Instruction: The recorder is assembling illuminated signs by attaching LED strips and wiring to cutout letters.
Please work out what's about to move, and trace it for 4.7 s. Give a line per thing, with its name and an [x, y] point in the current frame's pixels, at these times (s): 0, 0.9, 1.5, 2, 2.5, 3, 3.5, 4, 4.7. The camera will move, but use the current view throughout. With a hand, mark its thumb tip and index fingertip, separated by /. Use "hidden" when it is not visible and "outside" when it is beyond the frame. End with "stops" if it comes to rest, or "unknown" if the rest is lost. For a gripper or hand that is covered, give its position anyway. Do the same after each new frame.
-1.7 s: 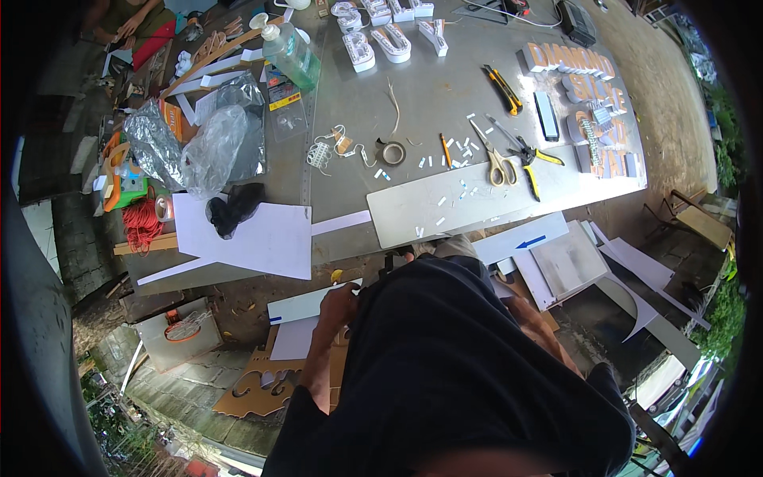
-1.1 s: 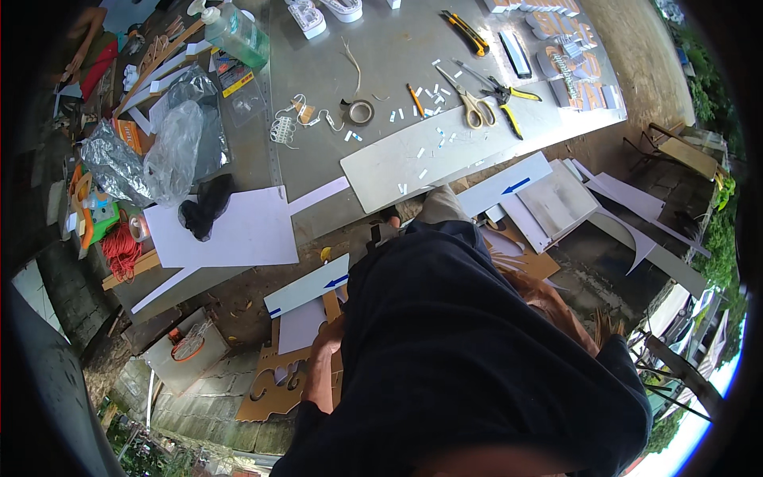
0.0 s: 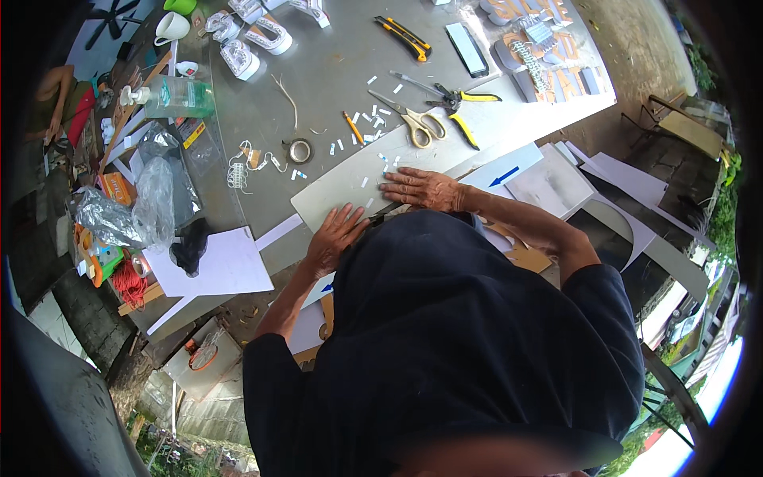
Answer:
tangled bundle of white wire offcuts: [238, 174] [238, 174] [238, 174] [251, 165] [250, 186] [257, 190] [265, 174] [262, 184] [223, 207]
small brown triangular scrap: [254, 157] [254, 157] [254, 157] [256, 153] [249, 165] [241, 173] stops
long white wire piece: [290, 101] [290, 101] [290, 101] [287, 97] [269, 114] hidden hidden hidden hidden
small white paper backing scraps: [387, 163] [376, 124] stops
left hand: [360, 244]/[366, 218] [340, 163]/[337, 150] [261, 158]/[221, 171] [267, 160]/[249, 169] [262, 176]/[260, 179] [259, 181]/[262, 178] [270, 168]/[272, 163] [264, 174]/[266, 169] [228, 195]/[226, 192]
right hand: [409, 211]/[388, 190] [406, 138]/[394, 125] [321, 121]/[308, 115] [304, 97]/[315, 89] [291, 114]/[288, 113] [266, 173]/[272, 173] [281, 163]/[283, 159] [276, 178]/[269, 170] [300, 156]/[300, 153]

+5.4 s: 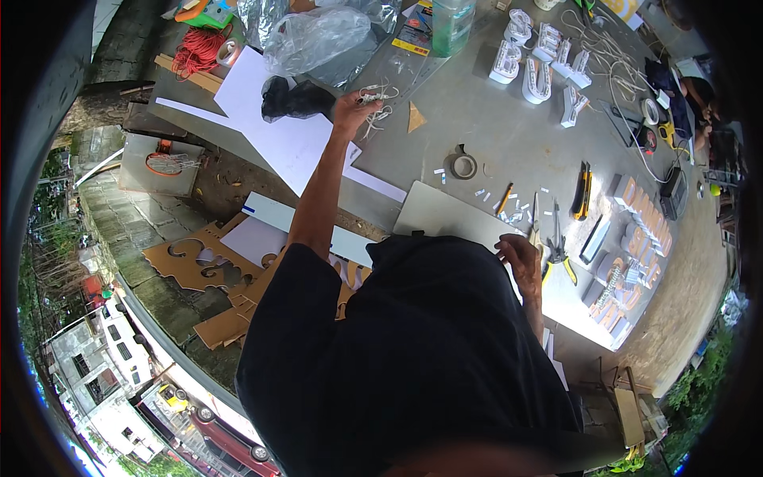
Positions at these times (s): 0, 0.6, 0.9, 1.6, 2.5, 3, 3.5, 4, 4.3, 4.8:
tangled bundle of white wire offcuts: [377, 105] [376, 107] [379, 101] [393, 110] stops
long white wire piece: hidden hidden hidden [404, 67] [510, 122] stops
wide bundle of LED modules: [633, 274] [633, 274] [633, 274] [633, 274] [633, 274] [634, 274] [635, 275] [659, 298] [666, 300] [637, 257]
left hand: [380, 102]/[375, 95] [382, 121]/[368, 101] [377, 127]/[372, 122] [391, 82]/[388, 83] [482, 157]/[491, 139] stops
right hand: [505, 243]/[501, 239] [506, 269]/[506, 264] [506, 273]/[506, 268] [508, 265]/[506, 262] [587, 308]/[589, 306] [611, 286]/[625, 281] [631, 283]/[635, 279] [657, 314]/[653, 308] [666, 316]/[663, 310] [639, 263]/[638, 262]

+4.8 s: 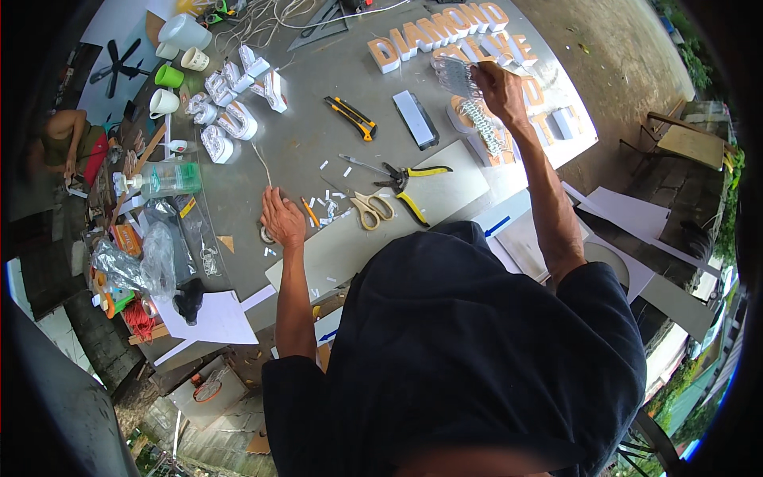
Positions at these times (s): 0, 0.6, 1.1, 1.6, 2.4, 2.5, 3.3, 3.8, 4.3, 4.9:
long white wire piece: [262, 163] [265, 161] [266, 162] [265, 161] [261, 161] [259, 166] [286, 132] [303, 99] [311, 79] [322, 61]
short thin white wire piece: hidden hidden [518, 56] [515, 49] [408, 53] [393, 54] [312, 113] [343, 59] [351, 67] [331, 60]
wide bundle of LED modules: [457, 75] [429, 84] [430, 91] stops
left hand: [286, 200]/[275, 188] [284, 200]/[274, 187] [285, 200]/[275, 186] [286, 199]/[276, 187] [287, 201]/[277, 188] [286, 202]/[275, 189] [320, 171]/[310, 154] [344, 136]/[335, 119] [342, 135]/[335, 115] [342, 105]/[343, 79]
right hand: [475, 71]/[478, 71] [442, 105]/[440, 102] [523, 66]/[524, 60] [523, 52]/[520, 52] [412, 60]/[420, 61] [399, 64]/[408, 64] [315, 125]/[323, 124] [344, 71]/[350, 72] [357, 76]/[366, 78] [374, 142]/[384, 132]

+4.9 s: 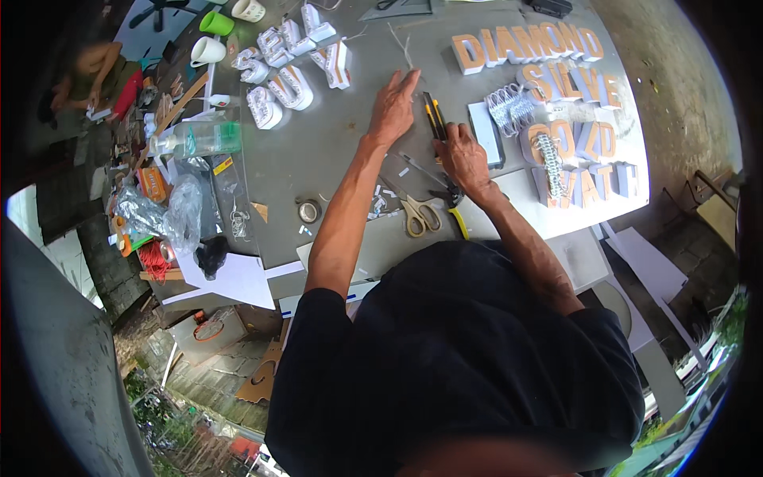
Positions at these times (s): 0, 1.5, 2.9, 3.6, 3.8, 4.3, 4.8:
narrow bundle of LED modules: [550, 163] [452, 191] [353, 241] [348, 253] [353, 253] [364, 241] [364, 246]
left hand: [410, 94]/[417, 68] [458, 205]/[454, 183] [353, 241]/[348, 233] [352, 252]/[350, 249] [356, 250]/[353, 244] [362, 235]/[360, 227] [372, 241]/[365, 232]
right hand: [436, 144]/[449, 136] [473, 200]/[471, 201] [471, 202]/[471, 193] [431, 208]/[432, 200] [434, 207]/[435, 203] [514, 137]/[511, 120] [492, 124]/[483, 112]

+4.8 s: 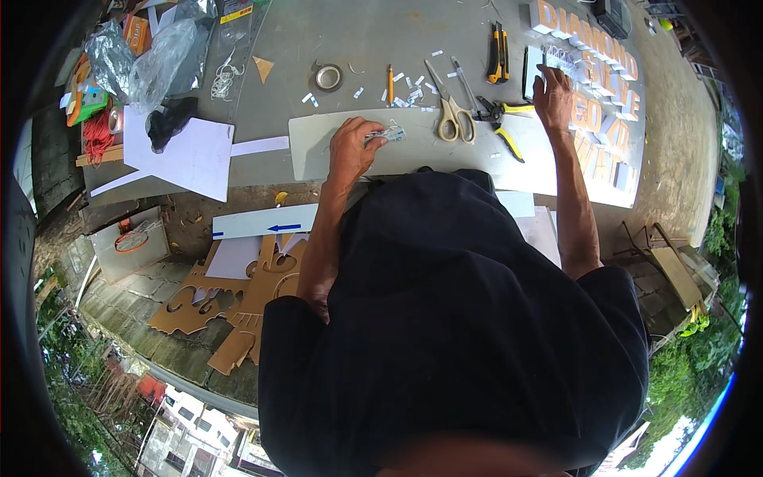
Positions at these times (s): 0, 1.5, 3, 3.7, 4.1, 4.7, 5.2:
left hand: [383, 141]/[380, 129] [389, 130]/[386, 124] [373, 38]/[365, 26] [372, 38]/[364, 27] [366, 22]/[357, 13] [371, 30]/[362, 16] [376, 34]/[361, 22]
right hand: [540, 78]/[537, 65] [491, 133]/[498, 122] [515, 245]/[510, 254] [521, 253]/[516, 259] [542, 89]/[533, 89] outside outside

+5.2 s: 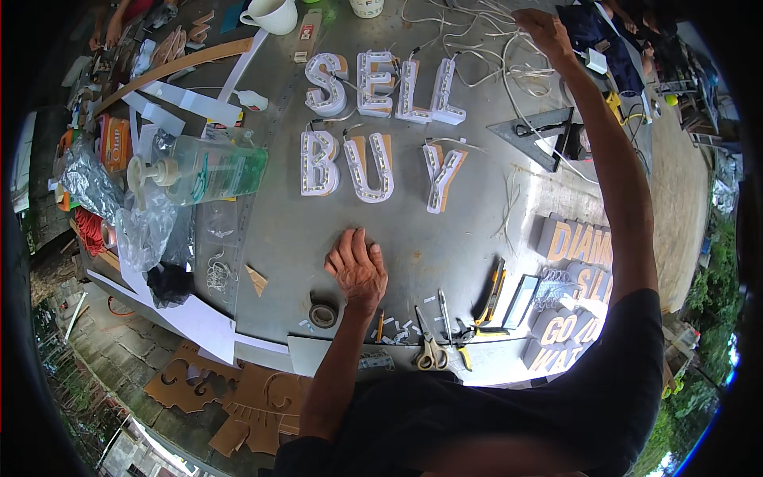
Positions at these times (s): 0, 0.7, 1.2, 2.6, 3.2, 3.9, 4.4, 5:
narrow bundle of LED modules: [376, 360] [376, 360] [376, 360] [376, 360] [376, 360] [385, 353] [375, 387] [379, 414]
black and yellow soldering iron: hidden hidden hidden hidden [523, 208] [441, 385] [426, 405] [412, 407]
left hand: [375, 247]/[361, 229] [375, 256]/[360, 241] [374, 254]/[357, 238] [377, 246]/[362, 230] [380, 228]/[366, 212] [384, 350]/[378, 331] [365, 369]/[368, 376] [361, 394]/[374, 398]
right hand: [517, 18]/[512, 12] outside outside outside [550, 223]/[528, 188] [429, 391]/[442, 378] [421, 394]/[426, 385] [386, 409]/[391, 387]

